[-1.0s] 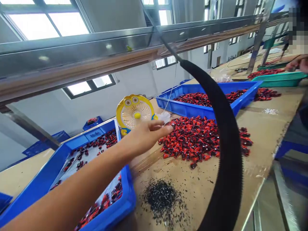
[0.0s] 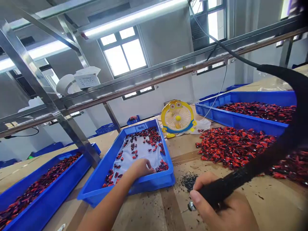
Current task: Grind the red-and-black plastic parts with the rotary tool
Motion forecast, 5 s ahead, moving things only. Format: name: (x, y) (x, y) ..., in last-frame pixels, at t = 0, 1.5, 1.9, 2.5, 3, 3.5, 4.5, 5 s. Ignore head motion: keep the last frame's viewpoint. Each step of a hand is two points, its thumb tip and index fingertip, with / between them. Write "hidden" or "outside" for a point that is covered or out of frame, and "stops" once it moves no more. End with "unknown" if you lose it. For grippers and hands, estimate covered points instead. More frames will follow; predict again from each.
black rotary tool: hidden (210, 171) (200, 173) (193, 198) (191, 192) (193, 195) (195, 201) (197, 203)
red-and-black plastic part: hidden (157, 174) (155, 185) (163, 199) (163, 198) (162, 199) (165, 201) (166, 201)
left hand: (154, 170)/(152, 166) (158, 174)/(164, 170) (158, 187)/(160, 178) (168, 201)/(168, 193) (169, 201)/(167, 191) (169, 202)/(169, 193) (172, 206)/(173, 194) (173, 207)/(174, 195)

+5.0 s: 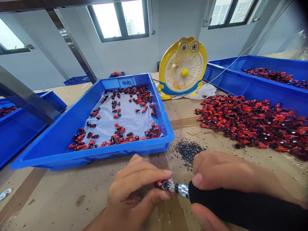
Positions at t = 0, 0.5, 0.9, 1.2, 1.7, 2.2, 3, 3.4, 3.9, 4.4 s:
black rotary tool: (238, 207) (236, 207) (236, 207) (236, 209) (237, 210) (237, 212) (236, 209) (233, 210) (234, 210) (248, 207)
left hand: (174, 194)/(176, 177) (175, 196)/(178, 179) (177, 193)/(180, 176) (176, 193)/(178, 179) (174, 191)/(174, 178) (175, 190)/(176, 176) (175, 191)/(178, 177) (176, 191)/(177, 177) (177, 192)/(179, 179) (172, 188)/(173, 174)

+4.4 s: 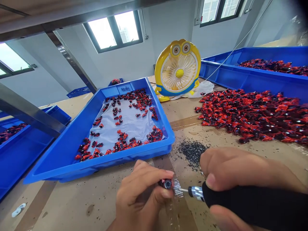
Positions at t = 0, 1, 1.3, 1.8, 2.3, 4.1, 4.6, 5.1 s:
black rotary tool: (249, 204) (255, 206) (250, 209) (247, 214) (246, 215) hidden (257, 218) (253, 217)
left hand: (176, 190)/(176, 177) (176, 189)/(177, 175) (181, 197)/(179, 179) (181, 196)/(179, 180) (181, 195)/(179, 180) (176, 188)/(175, 175) (182, 196)/(177, 176) (183, 197)/(179, 179)
right hand: (185, 208)/(203, 187) (208, 208)/(211, 188) (199, 215)/(207, 194) (193, 208)/(203, 197) (196, 207)/(206, 202) (224, 207)/(221, 200) unknown

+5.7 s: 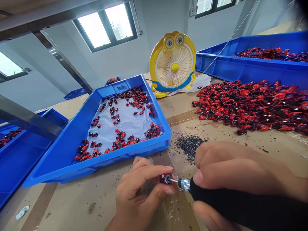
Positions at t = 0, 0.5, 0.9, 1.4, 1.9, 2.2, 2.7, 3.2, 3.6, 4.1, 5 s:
black rotary tool: (239, 205) (237, 200) (235, 196) (234, 192) (234, 196) hidden hidden (250, 189) (242, 190) (239, 195) (242, 191)
left hand: (176, 185)/(173, 171) (177, 185)/(174, 170) (179, 185)/(175, 171) (178, 183)/(175, 172) (176, 180)/(175, 173) (173, 176)/(172, 168) (174, 180)/(172, 171) stops

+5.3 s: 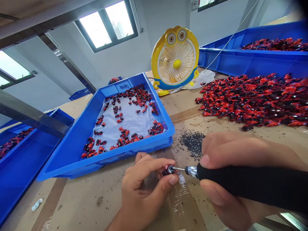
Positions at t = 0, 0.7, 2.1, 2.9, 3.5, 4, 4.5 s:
black rotary tool: (245, 182) (247, 179) (246, 179) (241, 186) (242, 184) (249, 189) (252, 188)
left hand: (179, 172)/(177, 164) (179, 174)/(178, 166) (179, 176)/(179, 169) stops
right hand: (193, 175)/(206, 173) (183, 189)/(199, 171) (194, 171)/(203, 165) (190, 177)/(207, 173) (193, 178)/(212, 178) (218, 194)/(219, 166) (198, 209)/(213, 175)

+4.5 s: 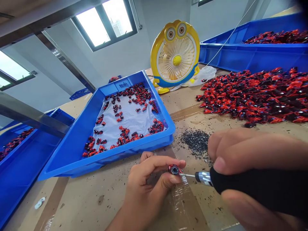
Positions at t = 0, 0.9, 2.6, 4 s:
black rotary tool: (259, 189) (241, 187) hidden (253, 186)
red-and-black plastic part: (174, 169) (180, 173) (174, 171) (176, 173)
right hand: (200, 210)/(216, 174) (204, 182)/(210, 165) unknown

